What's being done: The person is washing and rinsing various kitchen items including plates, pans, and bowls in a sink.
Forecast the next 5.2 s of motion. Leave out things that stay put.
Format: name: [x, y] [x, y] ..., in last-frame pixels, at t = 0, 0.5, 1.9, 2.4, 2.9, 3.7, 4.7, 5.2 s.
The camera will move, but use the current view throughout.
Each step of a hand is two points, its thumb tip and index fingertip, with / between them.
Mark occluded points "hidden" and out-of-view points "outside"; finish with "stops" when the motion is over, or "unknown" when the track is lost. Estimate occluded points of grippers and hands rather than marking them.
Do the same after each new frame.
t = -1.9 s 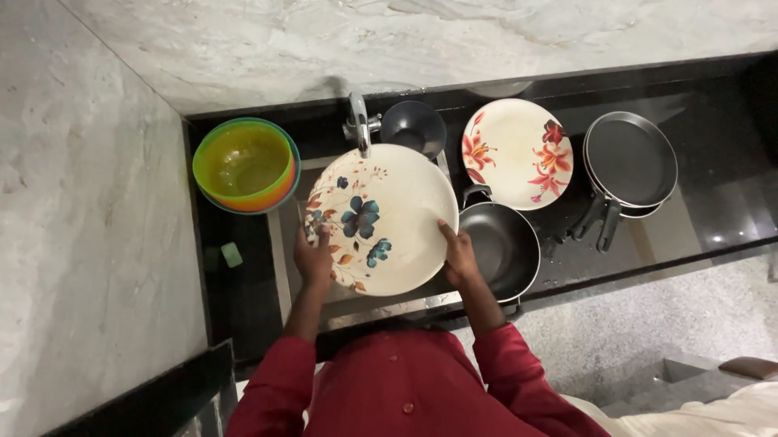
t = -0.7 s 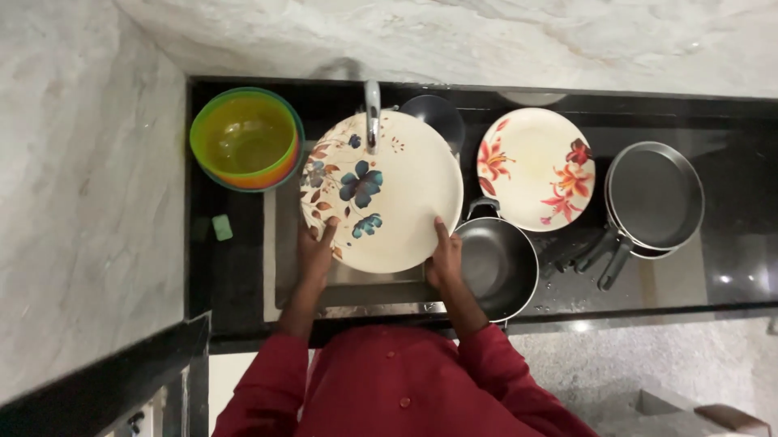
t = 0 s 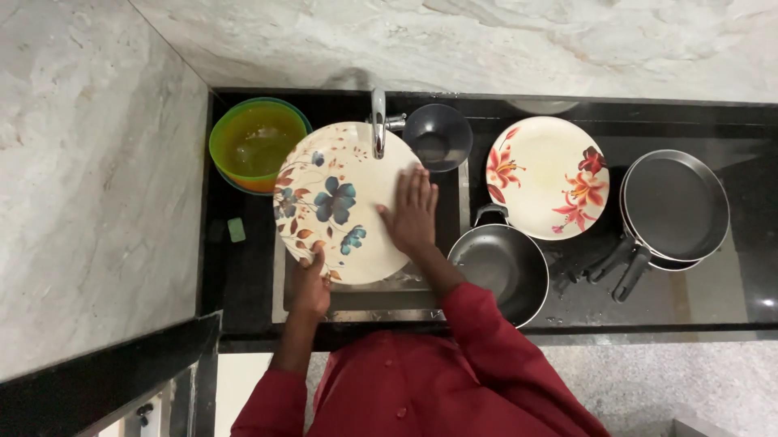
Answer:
cream plate with blue flowers: [350, 203] [368, 218] [372, 217] [361, 219] [353, 220] [371, 216] [408, 219] [401, 213]
left hand: [321, 249]/[321, 241] [321, 255]/[329, 247] [318, 256]/[328, 246] [310, 259]/[317, 248] [305, 256]/[311, 249] [312, 246]/[322, 237] [348, 242]/[350, 232] [340, 231]/[337, 216]
right hand: [379, 204]/[401, 169] [370, 226]/[370, 186] [339, 240]/[334, 195] [431, 182]/[421, 191] [403, 135]/[381, 139] [429, 182]/[428, 177] [474, 211]/[470, 200] [471, 224]/[472, 208]

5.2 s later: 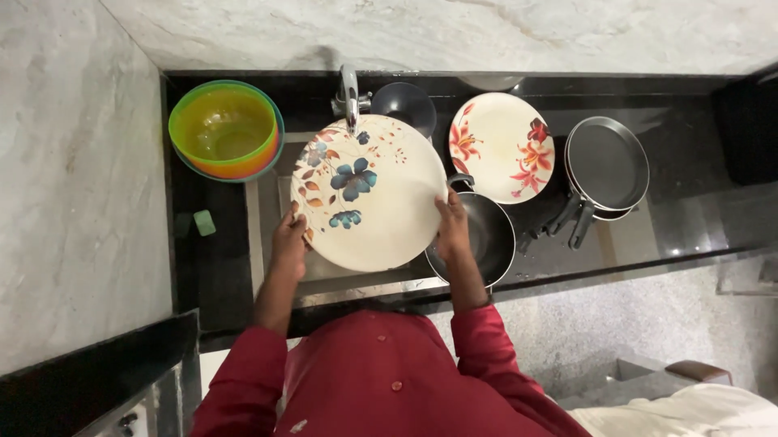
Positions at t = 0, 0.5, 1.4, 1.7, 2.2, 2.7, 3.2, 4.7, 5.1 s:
cream plate with blue flowers: [370, 193] [345, 190] [343, 198] [344, 198] [339, 206] [340, 205] [339, 203] [344, 211] [346, 203]
left hand: [309, 217]/[303, 203] [285, 223]/[279, 209] [279, 234]/[275, 222] [281, 236]/[281, 230] [277, 242]/[279, 236] [270, 234]/[275, 230] [269, 230]/[279, 229] [284, 238]/[279, 226] [287, 238]/[283, 227]
right hand: [440, 195]/[438, 181] [409, 192]/[411, 182] [406, 187]/[406, 178] [405, 186]/[404, 176] [403, 189]/[403, 180] [401, 187]/[401, 178] [402, 189]/[402, 180] [410, 190]/[408, 179] [413, 189]/[411, 181]

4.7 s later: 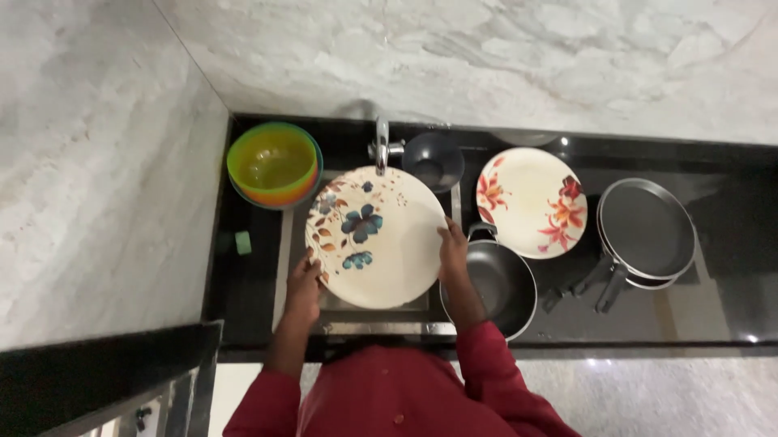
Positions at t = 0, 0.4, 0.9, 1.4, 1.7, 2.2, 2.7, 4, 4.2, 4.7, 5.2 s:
cream plate with blue flowers: [376, 237] [378, 229] [379, 230] [383, 230] [375, 227] [369, 229] [355, 220] [366, 227] [367, 230] [362, 227] [374, 227]
left hand: [318, 256]/[315, 245] [320, 257]/[319, 247] [323, 258]/[322, 249] [328, 260]/[323, 250] [319, 256]/[315, 245] [325, 253]/[324, 256] [309, 248]/[315, 248] [307, 247]/[318, 246] [307, 248]/[319, 246] [301, 245]/[313, 239] [345, 236]/[307, 214]
right hand: [439, 223]/[438, 212] [442, 222]/[442, 214] [446, 221]/[444, 214] [448, 217]/[445, 205] [441, 219]/[438, 208] [395, 204]/[414, 179] [357, 261]/[347, 231] [352, 255]/[351, 223] [393, 222]/[400, 213] [445, 215]/[459, 195] [433, 222]/[423, 226]

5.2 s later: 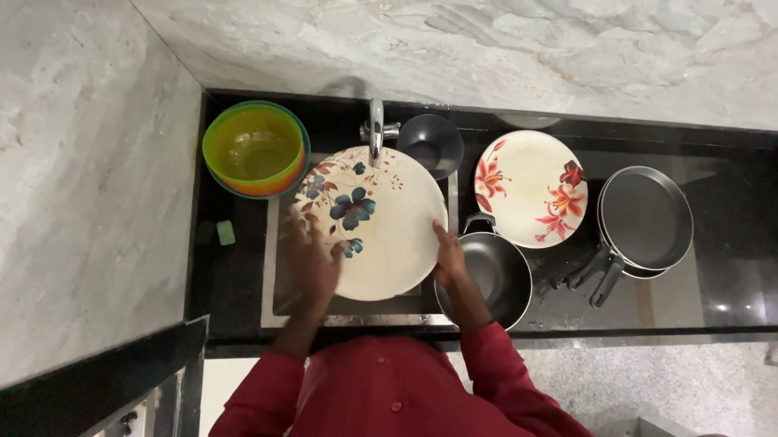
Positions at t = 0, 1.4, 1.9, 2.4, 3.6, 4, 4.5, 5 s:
cream plate with blue flowers: [370, 222] [404, 201] [417, 197] [420, 189] [546, 203] [543, 191] [538, 186] [538, 186]
black two-handled wok: [485, 280] [485, 280] [485, 280] [485, 280] [492, 273] [468, 274] [415, 237] [397, 191]
left hand: [339, 236]/[297, 212] [399, 229]/[379, 230] unknown
right hand: [433, 219]/[421, 220] [456, 237]/[445, 233] [469, 238]/[460, 230] [466, 237]/[470, 231] [556, 236]/[570, 227] [554, 229]/[562, 223] [494, 242]/[523, 238] [436, 219]/[433, 217]

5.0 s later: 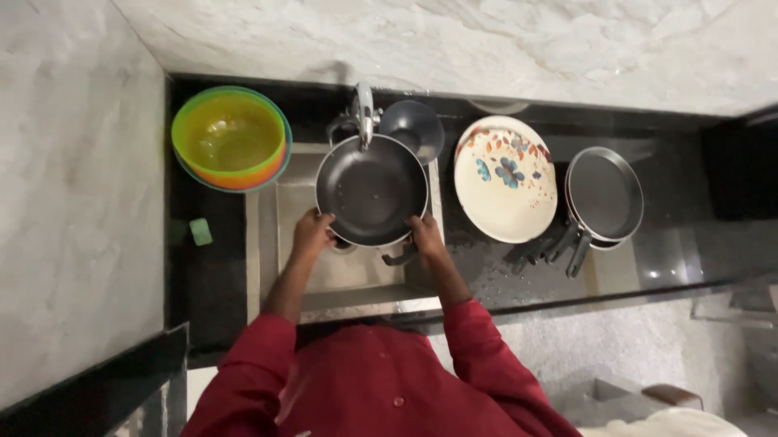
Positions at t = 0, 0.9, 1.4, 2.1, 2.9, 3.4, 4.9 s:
black two-handled wok: [372, 191] [371, 211] [364, 208] [356, 187] [364, 182] [362, 184] [361, 191]
left hand: [330, 217]/[331, 212] [335, 250]/[334, 229] [331, 249]/[328, 229] [325, 226]/[322, 205] [330, 222]/[331, 205] [328, 226]/[325, 205] [323, 235]/[319, 215]
right hand: [410, 218]/[406, 216] [339, 198]/[331, 202] [351, 178]/[350, 173] [335, 277]/[335, 223] [333, 263]/[342, 207] [362, 221]/[372, 186] [352, 254]/[328, 237]

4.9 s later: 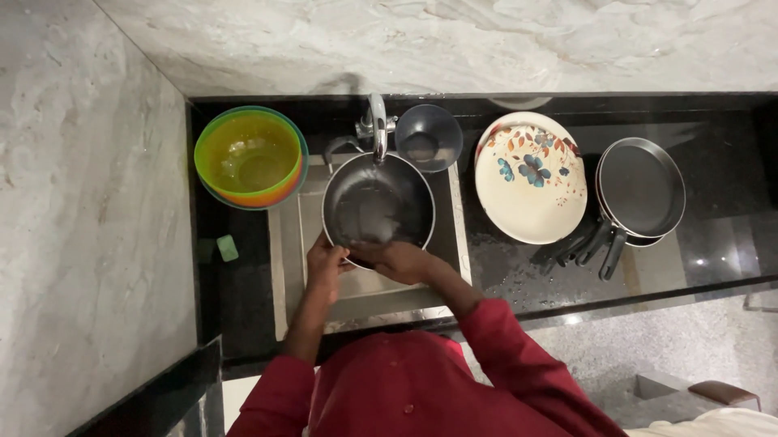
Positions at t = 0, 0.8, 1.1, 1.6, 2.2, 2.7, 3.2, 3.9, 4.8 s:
black two-handled wok: [378, 210] [386, 225] [377, 222] [379, 220] [381, 224] [376, 225] [382, 235] [423, 223] [394, 239]
left hand: [344, 248]/[339, 227] [350, 263]/[347, 240] [346, 260]/[338, 235] [347, 260]/[339, 235] [347, 265]/[342, 240] [345, 267]/[338, 240] [345, 269]/[346, 247] [352, 230]/[375, 230] [386, 216]/[397, 211]
right hand: [373, 268]/[349, 252] [371, 216]/[374, 202] [359, 256]/[358, 253] [375, 262]/[371, 260] [361, 266]/[358, 262] [365, 262]/[363, 256] [433, 226]/[453, 202] [463, 249]/[485, 222] [439, 291]/[463, 252]

